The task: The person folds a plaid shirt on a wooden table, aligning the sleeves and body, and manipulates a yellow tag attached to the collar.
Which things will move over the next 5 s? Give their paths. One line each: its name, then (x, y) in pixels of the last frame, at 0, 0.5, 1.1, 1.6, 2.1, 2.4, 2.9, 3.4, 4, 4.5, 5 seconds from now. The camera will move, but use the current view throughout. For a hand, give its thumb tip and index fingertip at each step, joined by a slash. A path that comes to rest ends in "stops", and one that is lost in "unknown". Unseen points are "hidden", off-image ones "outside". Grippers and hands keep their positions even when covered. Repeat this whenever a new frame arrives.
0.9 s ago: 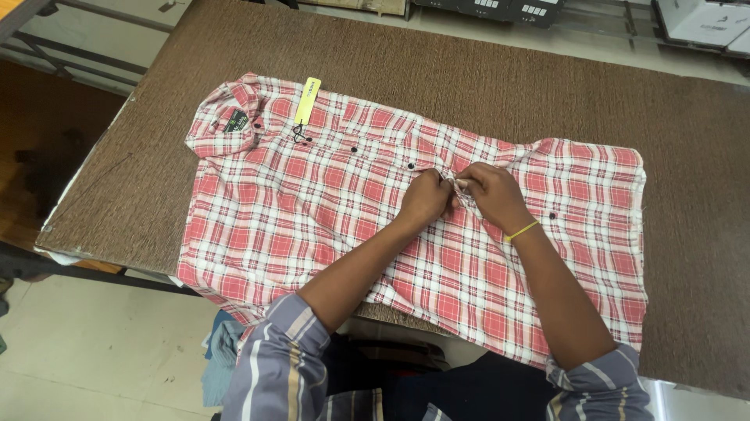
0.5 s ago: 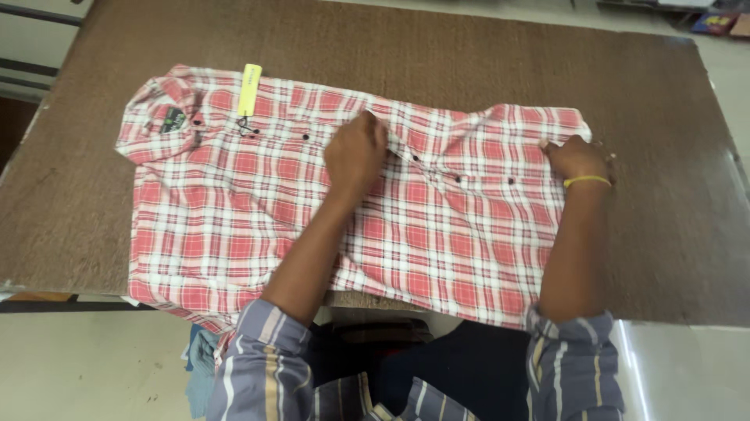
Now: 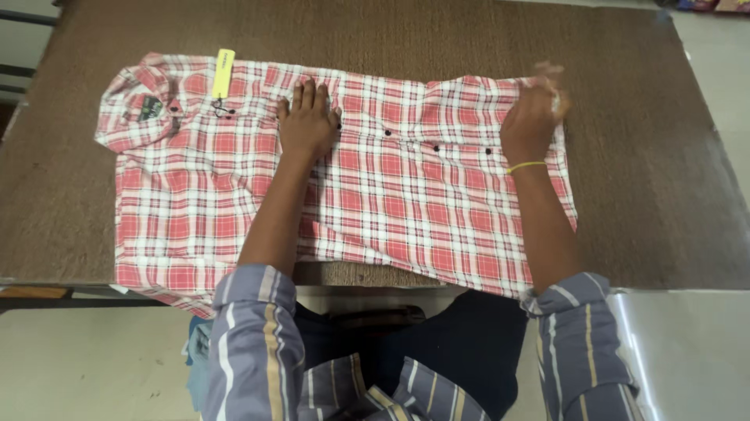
left hand: (334, 109)/(321, 83) (331, 108)/(317, 82) (372, 103)/(370, 107) (429, 150)/(423, 149) (436, 147)/(430, 152) (436, 144)/(435, 154) (435, 142)/(435, 151) (428, 137)/(433, 152) (427, 148)/(419, 149) (437, 138)/(428, 114) (426, 146)/(426, 122)
right hand: (512, 105)/(520, 100) (449, 152)/(443, 138) (441, 133)/(439, 135) (446, 136)/(444, 133) (445, 138)/(446, 137) (447, 140)/(446, 138) (449, 140)/(442, 139) (443, 149)/(443, 140) (496, 129)/(500, 133) (506, 149)/(500, 130) (492, 137)/(493, 135)

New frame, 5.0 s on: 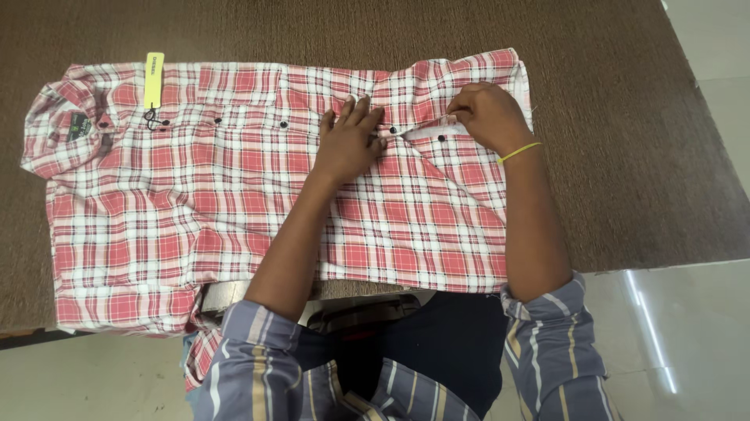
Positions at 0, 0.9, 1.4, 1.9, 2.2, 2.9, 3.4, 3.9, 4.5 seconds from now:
left hand: (382, 135)/(380, 109) (431, 147)/(427, 136) (431, 150)/(429, 138) (432, 145)/(429, 139) (435, 145)/(432, 140) (443, 131)/(444, 140) (442, 132)/(443, 137) (444, 125)/(442, 142) (437, 123)/(440, 141)
right hand: (449, 117)/(451, 115) (456, 123)/(452, 119) (450, 125)/(455, 122) (451, 123)/(453, 122) (455, 126)/(453, 124) (452, 123)/(452, 119) (458, 122)/(452, 125) (457, 140)/(453, 134) (449, 127)/(450, 127)

